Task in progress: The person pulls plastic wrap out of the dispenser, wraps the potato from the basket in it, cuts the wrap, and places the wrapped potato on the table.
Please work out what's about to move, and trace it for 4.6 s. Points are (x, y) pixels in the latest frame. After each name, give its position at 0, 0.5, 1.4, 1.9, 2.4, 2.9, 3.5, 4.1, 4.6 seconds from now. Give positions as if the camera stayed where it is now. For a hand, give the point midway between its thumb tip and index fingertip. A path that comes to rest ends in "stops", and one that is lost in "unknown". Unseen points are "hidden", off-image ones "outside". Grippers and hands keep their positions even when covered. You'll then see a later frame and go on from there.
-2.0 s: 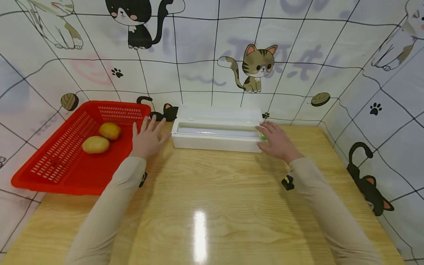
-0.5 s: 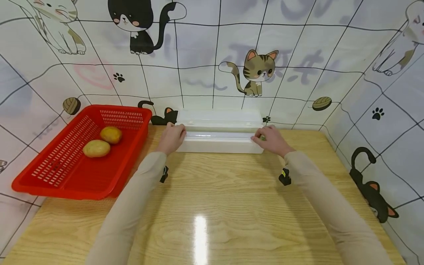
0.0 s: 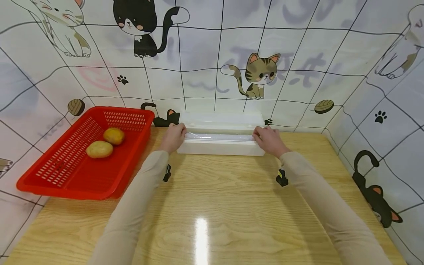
clear plastic wrap sheet: (220, 138) (219, 137) (222, 133) (222, 131) (222, 128) (223, 125) (224, 120) (225, 115) (225, 112)
left hand: (188, 132) (188, 131) (190, 122) (188, 119) (187, 114) (186, 107) (185, 96) (183, 87) (183, 80)
right hand: (256, 137) (256, 138) (260, 126) (263, 123) (264, 118) (267, 111) (271, 101) (274, 91) (277, 84)

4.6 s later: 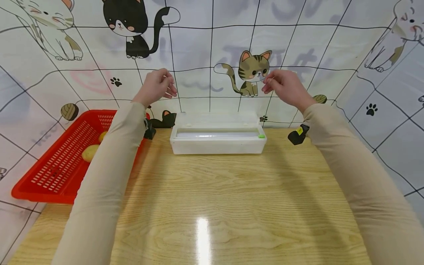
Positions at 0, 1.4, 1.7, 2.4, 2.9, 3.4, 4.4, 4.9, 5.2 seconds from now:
clear plastic wrap sheet: (219, 111) (219, 104) (219, 102) (219, 101) (219, 104) (220, 119) (218, 179) stops
left hand: (176, 80) (171, 63) (169, 60) (167, 54) (164, 64) (163, 110) (172, 213) (175, 223) (175, 222)
right hand: (269, 81) (278, 61) (277, 58) (277, 57) (283, 68) (285, 112) (267, 212) (265, 224) (263, 227)

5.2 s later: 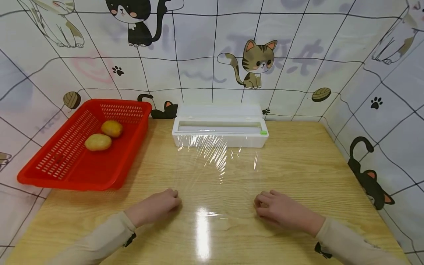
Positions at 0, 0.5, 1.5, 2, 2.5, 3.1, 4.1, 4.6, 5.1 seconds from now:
pale yellow potato: (98, 142) (98, 142) (98, 142) (98, 144) (99, 146) (111, 141) (208, 166) (222, 176) (221, 175)
left hand: (177, 211) (171, 215) (117, 135) unknown
right hand: (263, 218) (264, 218) (263, 213) (264, 215) (262, 212) (260, 206) (260, 200) stops

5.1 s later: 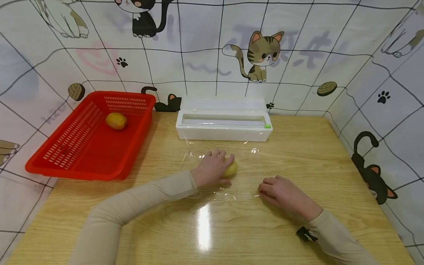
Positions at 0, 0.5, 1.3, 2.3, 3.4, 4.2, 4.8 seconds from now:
left hand: (235, 171) (227, 168) (227, 167) (230, 169) (231, 173) (215, 176) (186, 187)
right hand: (263, 195) (263, 194) (262, 190) (264, 193) (263, 194) (264, 190) (267, 175)

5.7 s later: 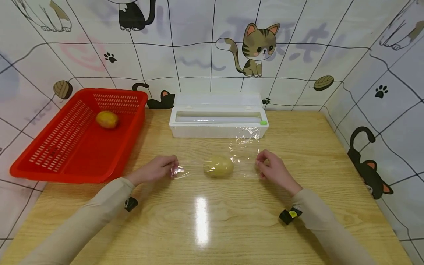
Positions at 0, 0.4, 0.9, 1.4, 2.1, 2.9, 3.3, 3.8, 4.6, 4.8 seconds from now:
left hand: (178, 167) (176, 167) (173, 170) (181, 170) (182, 170) (180, 172) (193, 162) (216, 169) (216, 163) (215, 162)
right hand: (260, 162) (262, 164) (258, 168) (255, 170) (255, 173) (219, 161) (219, 164) (223, 157) (229, 165) (229, 164)

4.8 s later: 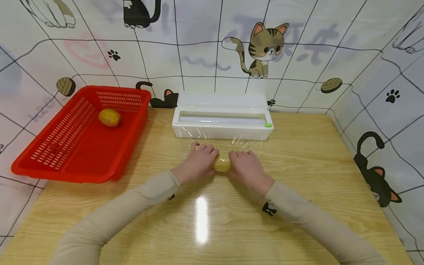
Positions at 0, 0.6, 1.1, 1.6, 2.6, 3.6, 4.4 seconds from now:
clear plastic wrap sheet: (221, 149) (223, 145) (223, 145) (222, 144) (223, 141) (234, 145) (214, 142)
pale yellow potato: (223, 162) (223, 154) (224, 152) (222, 150) (223, 145) (224, 146) (217, 143)
left hand: (218, 164) (218, 152) (219, 148) (220, 143) (222, 145) (230, 139) (272, 127)
right hand: (232, 167) (231, 154) (233, 150) (232, 146) (231, 146) (264, 128) (268, 128)

